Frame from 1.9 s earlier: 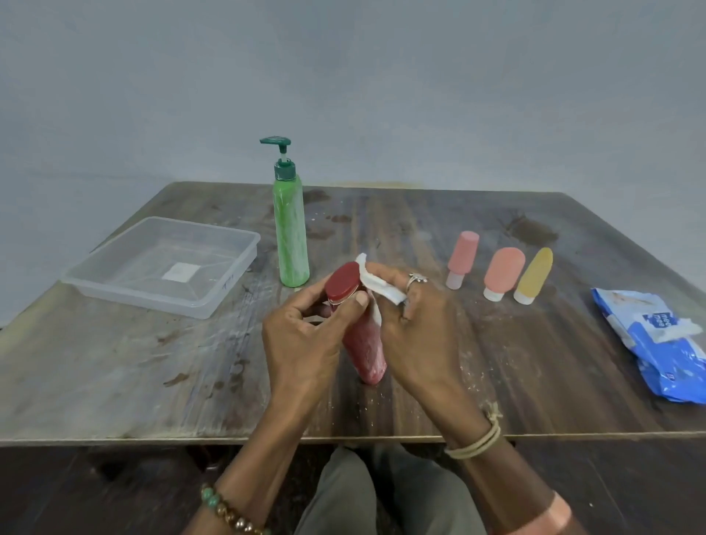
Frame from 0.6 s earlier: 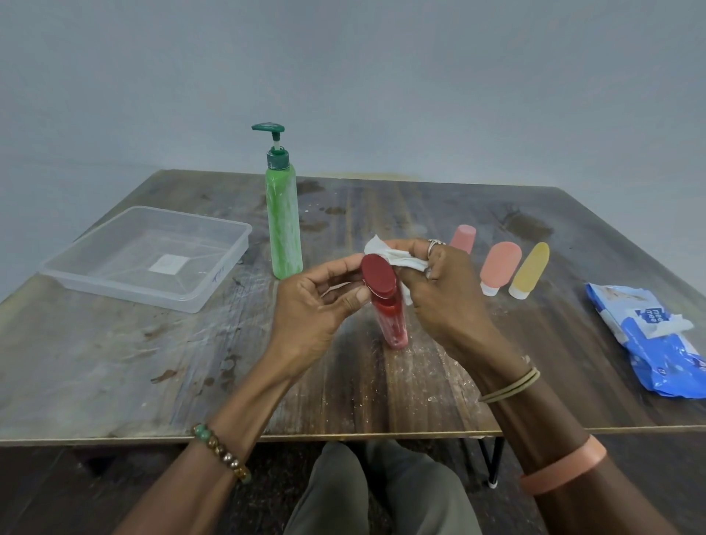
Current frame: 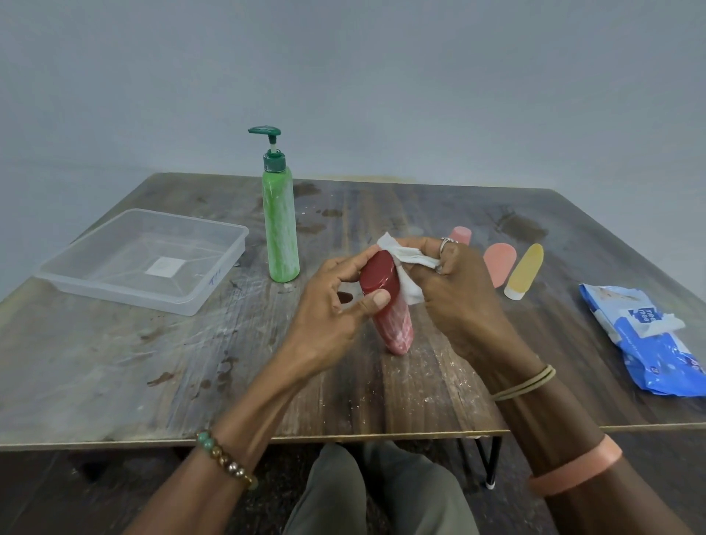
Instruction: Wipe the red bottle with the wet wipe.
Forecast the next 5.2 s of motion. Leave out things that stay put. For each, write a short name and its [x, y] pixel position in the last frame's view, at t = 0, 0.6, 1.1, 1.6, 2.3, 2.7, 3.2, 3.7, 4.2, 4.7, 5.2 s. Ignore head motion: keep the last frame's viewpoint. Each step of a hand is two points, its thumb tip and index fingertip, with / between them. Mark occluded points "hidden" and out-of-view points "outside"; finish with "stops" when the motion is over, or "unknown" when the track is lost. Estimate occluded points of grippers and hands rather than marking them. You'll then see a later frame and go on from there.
red bottle: [389, 307] [399, 315] [405, 322] [368, 329] [352, 327] [375, 330] [362, 334] [344, 335] [363, 313] [379, 305] [388, 295]
white wet wipe: [405, 263] [424, 267] [413, 259] [408, 295] [362, 309] [407, 272] [366, 310] [362, 333] [393, 314] [407, 296] [407, 286]
left hand: [391, 292]/[379, 246] [376, 276]/[379, 249] [399, 313]/[400, 260] [348, 285]/[330, 262] [352, 324]/[330, 295] [355, 331]/[329, 291] [360, 336]/[332, 292] [358, 335]/[345, 298] [387, 326]/[356, 294] [395, 311]/[373, 280] [397, 304]/[384, 255]
right hand: [404, 258]/[389, 247] [411, 261]/[401, 255] [411, 269]/[396, 253] [412, 288]/[408, 270] [358, 320]/[349, 288] [410, 290]/[389, 249] [352, 325]/[339, 291] [378, 351]/[357, 302] [398, 330]/[379, 279] [397, 302]/[405, 263] [400, 283]/[398, 253]

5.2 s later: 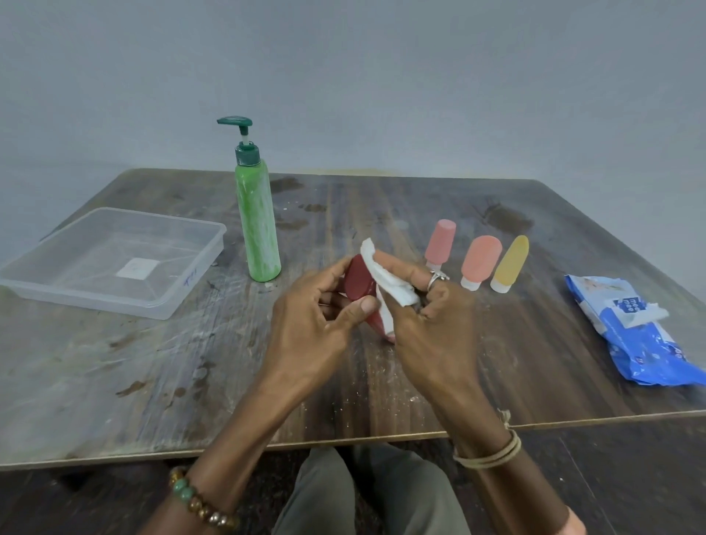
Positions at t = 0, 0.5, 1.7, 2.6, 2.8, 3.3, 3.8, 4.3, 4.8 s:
white wet wipe: [387, 283] [398, 286] [404, 276] [412, 255] [369, 257] [373, 258] [392, 260] [420, 265] [403, 285]
left hand: [378, 302]/[362, 251] [389, 292]/[367, 254] [389, 285]/[367, 252] [358, 261]/[364, 232] [364, 260]/[377, 235] [368, 257]/[370, 229] [370, 259]/[374, 233] [366, 263]/[378, 236] [368, 290]/[347, 236]
right hand: [380, 280]/[377, 248] [390, 285]/[388, 248] [399, 273]/[402, 238] [415, 248]/[404, 240] [383, 241]/[374, 242] [395, 244]/[387, 246] [405, 245]/[393, 239] [408, 255]/[399, 245] [399, 261]/[398, 254]

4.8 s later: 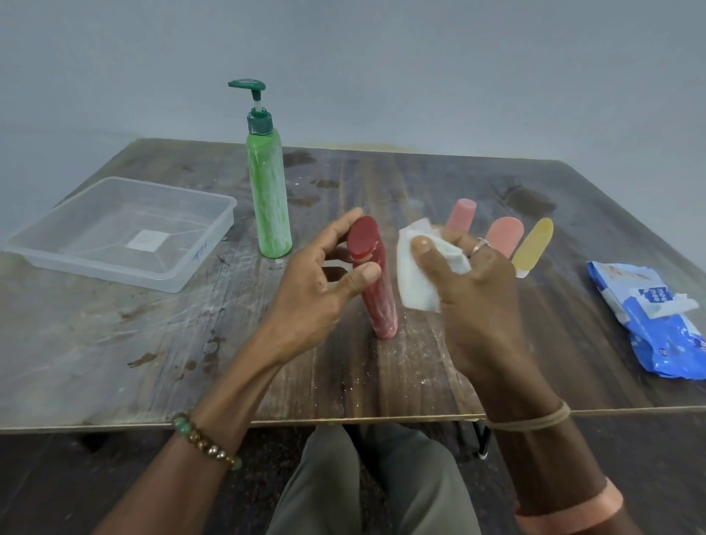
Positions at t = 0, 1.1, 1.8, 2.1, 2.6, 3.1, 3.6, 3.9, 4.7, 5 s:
red bottle: [375, 281] [364, 278] [361, 263] [355, 258] [363, 281] [350, 275] [356, 285] [353, 272] [380, 297] [375, 294]
white wet wipe: [421, 266] [395, 274] [400, 278] [388, 269] [404, 273] [386, 280] [392, 268] [392, 285] [393, 254] [385, 245]
left hand: [385, 270]/[364, 213] [376, 296]/[354, 228] [366, 295]/[360, 239] [362, 283]/[355, 227] [373, 291]/[356, 243] [370, 283]/[348, 237] [361, 301]/[356, 254] [358, 295]/[345, 239] [364, 300]/[352, 229] [353, 299]/[347, 227]
right hand: [419, 240]/[418, 234] [383, 240]/[388, 250] [387, 255]/[394, 254] [375, 246]/[380, 245] [394, 246]/[395, 247] [371, 259]/[375, 260] [375, 245]/[382, 258] [378, 261]/[379, 274] [382, 228]/[389, 242] [370, 222]/[377, 236]

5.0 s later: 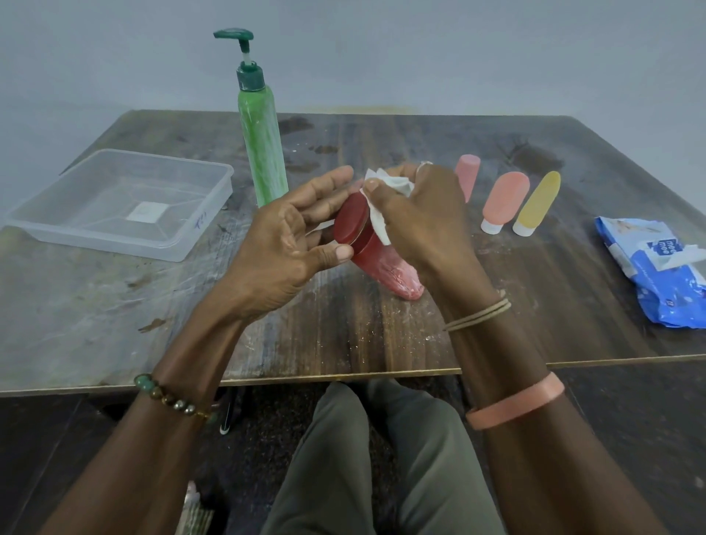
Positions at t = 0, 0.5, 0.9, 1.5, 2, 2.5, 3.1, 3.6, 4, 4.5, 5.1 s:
red bottle: [376, 249] [348, 219] [348, 209] [342, 225] [361, 229] [348, 236] [363, 228] [367, 218] [357, 216] [369, 218] [369, 294]
white wet wipe: [384, 197] [378, 226] [377, 228] [379, 231] [377, 274] [375, 226] [400, 215] [400, 213] [393, 234] [409, 216] [402, 256]
left hand: [354, 254]/[345, 182] [352, 249]/[345, 185] [352, 239]/[346, 174] [364, 240]/[346, 188] [353, 234]/[335, 196] [364, 260]/[356, 197] [378, 239]/[361, 192] [371, 241]/[365, 189] [380, 239]/[374, 176] [375, 226]/[361, 182] [355, 203]/[345, 196]
right hand: [368, 174]/[376, 187] [363, 198]/[373, 214] [361, 200]/[368, 205] [366, 207]/[370, 211] [368, 242]/[364, 237] [370, 228]/[360, 204] [394, 205]/[388, 189] [391, 202]/[389, 183] [384, 219]/[379, 200] [397, 208]/[394, 186] [398, 245]/[398, 220]

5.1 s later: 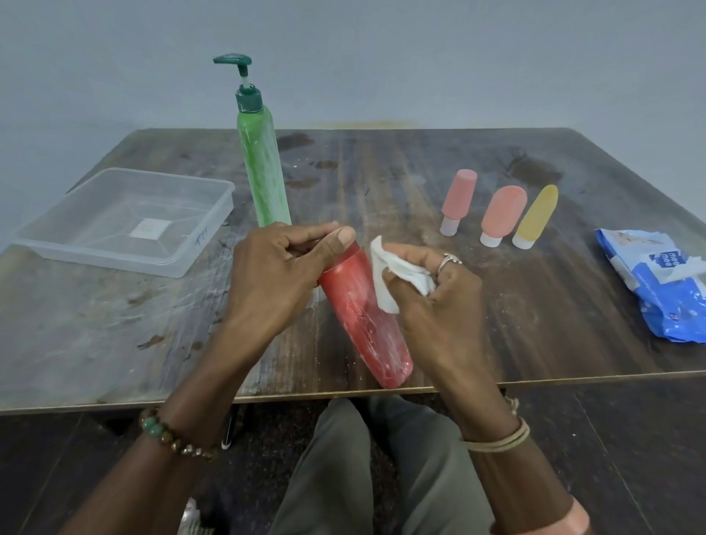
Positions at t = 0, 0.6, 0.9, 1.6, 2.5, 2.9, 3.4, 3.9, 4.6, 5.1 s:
red bottle: [364, 313] [343, 264] [339, 244] [337, 296] [312, 342] [333, 293] [342, 285] [351, 282] [345, 275] [348, 276]
white wet wipe: [396, 275] [369, 265] [373, 262] [426, 276] [341, 334] [358, 255] [378, 265] [387, 293] [364, 259] [380, 282]
left hand: [348, 224]/[340, 216] [349, 252]/[341, 218] [352, 242]/[331, 201] [324, 277]/[278, 229] [311, 372]/[274, 299] [324, 273]/[314, 223] [318, 257]/[318, 207] [327, 248]/[326, 201] [339, 268]/[332, 220] [325, 259]/[324, 211]
right hand: [392, 264]/[392, 240] [360, 251]/[361, 217] [357, 253]/[357, 220] [404, 263]/[420, 242] [338, 339]/[318, 307] [348, 246]/[341, 222] [359, 258]/[351, 229] [379, 294]/[378, 251] [371, 281]/[375, 229] [386, 304]/[388, 256]

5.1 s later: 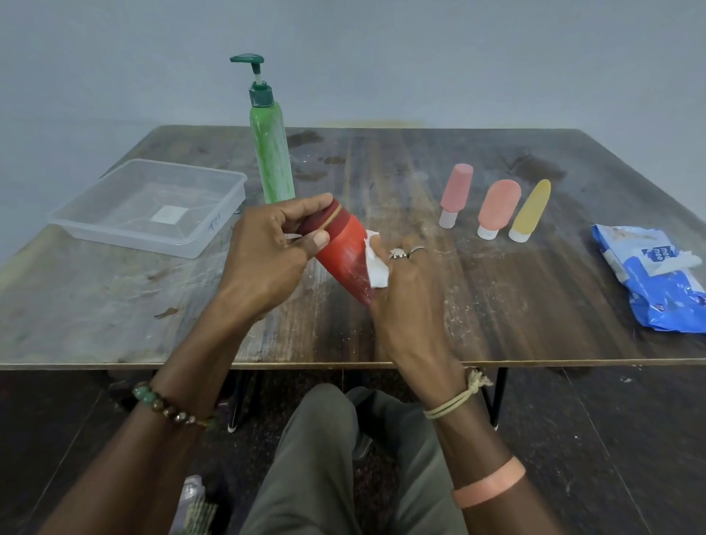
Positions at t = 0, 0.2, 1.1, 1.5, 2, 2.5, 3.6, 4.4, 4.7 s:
red bottle: [343, 253] [341, 255] [343, 264] [338, 264] [341, 271] [335, 268] [324, 273] [330, 274] [324, 269]
white wet wipe: [375, 263] [384, 277] [440, 279] [396, 294] [409, 294] [403, 297] [396, 285] [408, 277] [379, 289]
left hand: [322, 236]/[323, 192] [313, 236]/[312, 194] [304, 245]/[299, 201] [301, 245]/[295, 204] [298, 260]/[286, 226] [294, 258]/[278, 227] [280, 255]/[276, 255] [287, 267]/[280, 249] [293, 259]/[287, 245]
right hand: [380, 283]/[383, 239] [379, 289]/[385, 246] [435, 281]/[434, 254] [386, 291]/[390, 267] [413, 290]/[412, 268] [401, 298]/[399, 279] [392, 289]/[391, 267] [411, 277]/[405, 251] [383, 279]/[376, 263]

